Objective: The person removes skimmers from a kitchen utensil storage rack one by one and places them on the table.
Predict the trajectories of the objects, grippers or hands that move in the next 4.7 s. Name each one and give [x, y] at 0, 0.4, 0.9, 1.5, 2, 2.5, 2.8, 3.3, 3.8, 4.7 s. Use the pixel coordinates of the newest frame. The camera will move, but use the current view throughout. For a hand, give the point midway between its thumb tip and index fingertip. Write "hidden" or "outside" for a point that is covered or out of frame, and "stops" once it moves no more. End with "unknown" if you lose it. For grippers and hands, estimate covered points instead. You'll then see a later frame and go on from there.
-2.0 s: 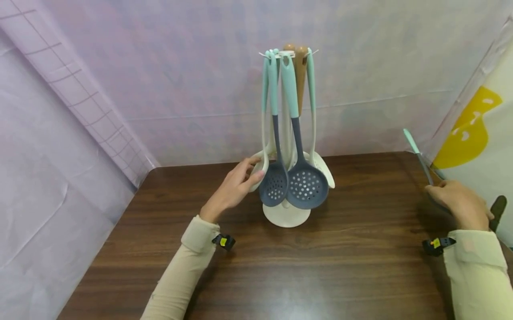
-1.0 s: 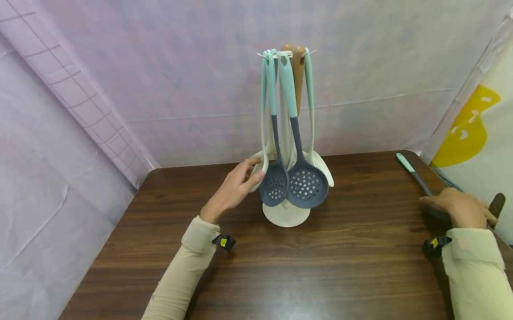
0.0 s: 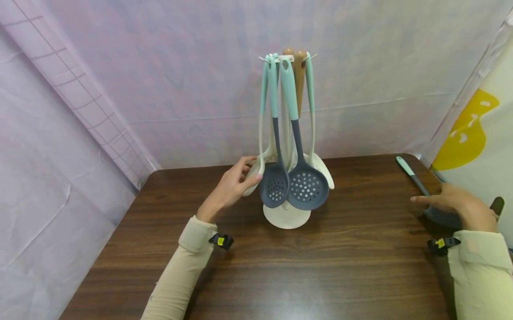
white skimmer with mint handle: [261, 138] [259, 139] [248, 133] [222, 142] [192, 171] [172, 197] [160, 202] [156, 206] [157, 205] [131, 230]
left hand: [258, 165] [257, 165] [250, 159] [230, 167] [192, 193] [167, 214] [155, 219] [152, 215] [158, 215] [175, 195]
right hand: [424, 191] [400, 171] [360, 164] [326, 163] [315, 157] [312, 158] stops

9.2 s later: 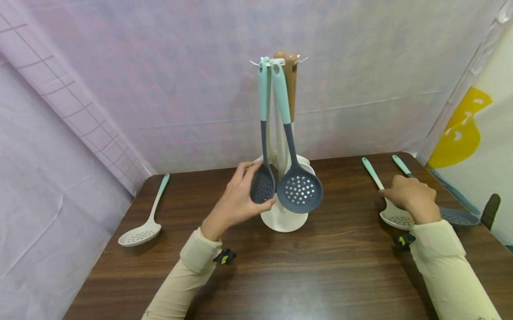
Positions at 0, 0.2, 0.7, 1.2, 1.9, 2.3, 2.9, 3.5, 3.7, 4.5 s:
small gray skimmer with mint handle: [264, 147] [263, 146] [258, 142] [240, 141] [199, 171] [192, 184] [185, 199] [184, 204] stops
left hand: [267, 180] [266, 179] [263, 178] [247, 178] [208, 202] [194, 213] [183, 229] [185, 227] [185, 226] [189, 223]
right hand: [384, 192] [380, 187] [358, 169] [339, 167] [317, 163] [309, 167] [298, 171] [291, 170] [289, 172] [295, 171]

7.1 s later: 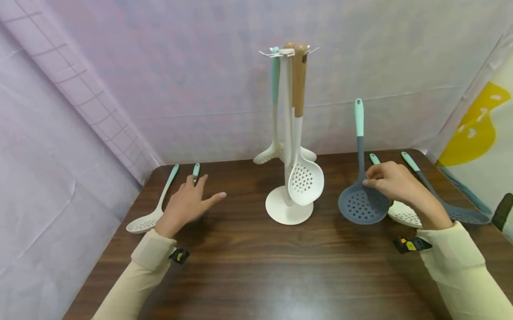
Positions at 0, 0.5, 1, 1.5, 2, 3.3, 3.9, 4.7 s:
round gray skimmer with mint handle: [362, 171] [365, 187] [362, 196] [359, 195] [366, 203] stops
white skimmer with mint handle: [275, 121] [275, 121] [275, 121] [275, 121] [275, 120] [270, 119] [269, 119] [239, 145]
left hand: [213, 182] [238, 176] [251, 163] [262, 151] [275, 155] [272, 150] [273, 151] [247, 171]
right hand: [360, 181] [366, 195] [364, 200] [362, 198] [369, 197] [361, 179] [352, 177] [345, 179]

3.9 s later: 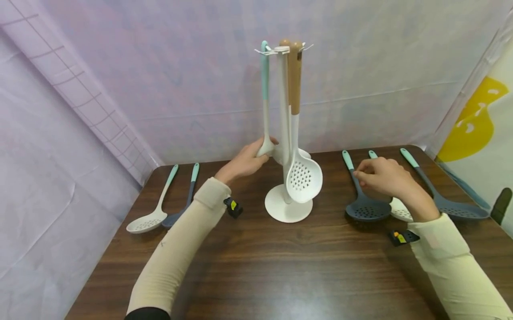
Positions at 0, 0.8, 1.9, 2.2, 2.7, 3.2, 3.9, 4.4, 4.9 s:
white skimmer with mint handle: [266, 117] [237, 144] [227, 179] [225, 188] stops
left hand: [271, 150] [246, 170] [230, 195] [225, 202] [225, 205] [226, 199] stops
right hand: [350, 175] [343, 177] [311, 165] [299, 158] [289, 168] [291, 173] [295, 170] stops

